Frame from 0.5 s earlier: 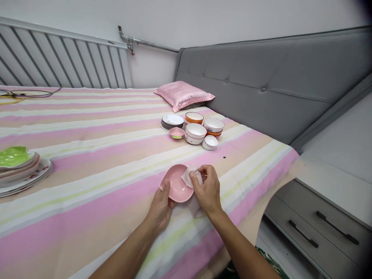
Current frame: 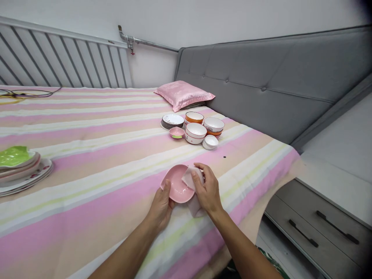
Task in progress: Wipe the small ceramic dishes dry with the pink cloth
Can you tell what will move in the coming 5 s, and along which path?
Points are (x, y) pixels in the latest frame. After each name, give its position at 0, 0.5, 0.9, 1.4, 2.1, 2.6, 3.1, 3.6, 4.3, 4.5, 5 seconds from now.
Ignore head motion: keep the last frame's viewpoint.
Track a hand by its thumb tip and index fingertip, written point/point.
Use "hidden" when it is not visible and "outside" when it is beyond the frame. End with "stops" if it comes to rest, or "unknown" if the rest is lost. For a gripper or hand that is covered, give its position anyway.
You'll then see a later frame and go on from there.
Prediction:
pink radish-shaped dish with green leaf handle: (180, 184) (180, 184) (183, 185) (180, 184) (177, 181) (181, 184) (181, 184) (174, 182) (178, 182) (174, 180) (179, 183)
pale pink cloth: (193, 189) (194, 190) (195, 188) (193, 185) (193, 192) (198, 195) (195, 193) (191, 195) (194, 194) (191, 194) (195, 196)
right hand: (196, 173)/(195, 165) (198, 171)/(197, 171) (202, 169)/(200, 178) (193, 174)/(193, 172) (193, 174)/(189, 171) (199, 171)/(200, 180) (194, 173)/(194, 177) (190, 176)/(188, 173) (193, 173)/(190, 175) (190, 174)/(188, 178) (193, 172)/(190, 173)

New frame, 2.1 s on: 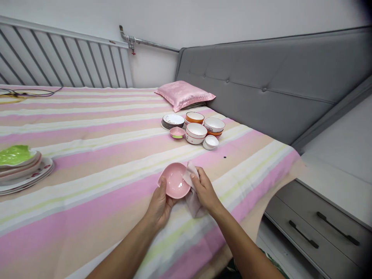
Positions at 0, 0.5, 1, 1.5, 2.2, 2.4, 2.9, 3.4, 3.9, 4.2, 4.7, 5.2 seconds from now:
pale pink cloth: (193, 192) (197, 195) (195, 193) (191, 195) (194, 194) (191, 193) (195, 196) (196, 196) (195, 201) (193, 201) stops
right hand: (193, 174)/(189, 171) (199, 171)/(200, 180) (194, 173)/(194, 177) (190, 175)/(188, 173) (193, 173)/(190, 175) (190, 174)/(188, 178) (193, 172)/(190, 173) (197, 169)/(195, 169) (198, 170)/(198, 171) (195, 172)/(193, 164) (194, 172)/(190, 172) (191, 174)/(187, 173)

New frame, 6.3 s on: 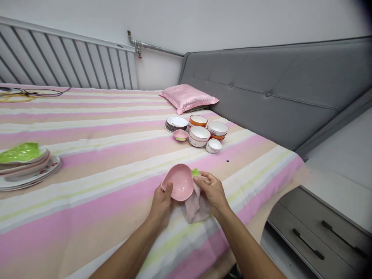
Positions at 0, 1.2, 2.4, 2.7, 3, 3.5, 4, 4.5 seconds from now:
pink radish-shaped dish with green leaf handle: (180, 182) (181, 183) (182, 184) (179, 183) (177, 181) (174, 179) (173, 177) (180, 182)
left hand: (173, 181)/(179, 175) (175, 183)/(178, 175) (175, 182)/(179, 178) (172, 181)/(178, 176) (170, 180)/(176, 174) (164, 177)/(171, 173) (159, 175)/(169, 172) (167, 178)/(177, 175)
right hand: (196, 178)/(197, 173) (197, 177)/(197, 174) (196, 176)/(195, 172) (194, 178)/(193, 174) (193, 179)/(192, 176) (192, 179)/(190, 180) (200, 174)/(195, 174) (198, 174)/(196, 169)

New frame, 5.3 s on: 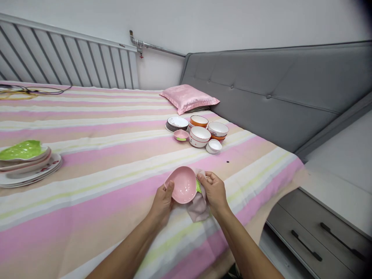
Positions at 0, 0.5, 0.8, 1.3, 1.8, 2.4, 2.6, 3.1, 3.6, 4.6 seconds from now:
pink radish-shaped dish with green leaf handle: (183, 184) (181, 184) (182, 184) (180, 182) (181, 182) (180, 181) (181, 181) (184, 179) (177, 161) (174, 154)
pale pink cloth: (198, 204) (198, 205) (198, 204) (197, 204) (197, 203) (197, 203) (198, 202) (201, 203) (203, 198) (203, 190)
left hand: (174, 179)/(180, 176) (172, 178)/(179, 175) (173, 178)/(179, 176) (169, 178)/(176, 174) (170, 178)/(178, 175) (168, 177)/(177, 174) (173, 178)/(179, 174) (179, 177)/(179, 174) (173, 167)/(173, 164) (169, 154)/(167, 156)
right hand: (200, 175)/(201, 175) (196, 179)/(197, 173) (197, 176)/(199, 179) (198, 176)/(203, 187) (196, 178)/(196, 180) (202, 174)/(197, 171) (202, 173)/(197, 171) (201, 177)/(201, 182) (203, 181)/(202, 178) (213, 175)/(210, 176)

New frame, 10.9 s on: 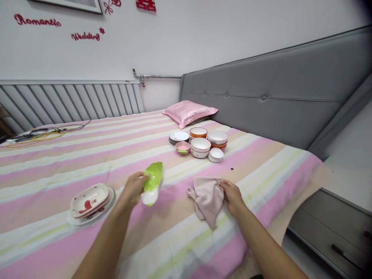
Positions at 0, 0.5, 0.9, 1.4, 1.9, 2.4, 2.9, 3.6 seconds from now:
pale pink cloth: (208, 198) (208, 194) (191, 190) (195, 195) (203, 190) (194, 195) (199, 203) (201, 204)
green and white cabbage-shaped dish: (152, 183) (181, 192) (184, 190) (189, 188) (197, 188) (184, 186) (185, 191) (183, 191)
left hand: (153, 175)/(148, 176) (174, 184)/(173, 186) unknown
right hand: (218, 182)/(218, 181) (214, 176)/(216, 179) (188, 196)/(182, 197) (196, 191)/(200, 184) (204, 186)/(206, 180) (205, 187)/(205, 172) (211, 184)/(206, 174) (206, 184)/(206, 191)

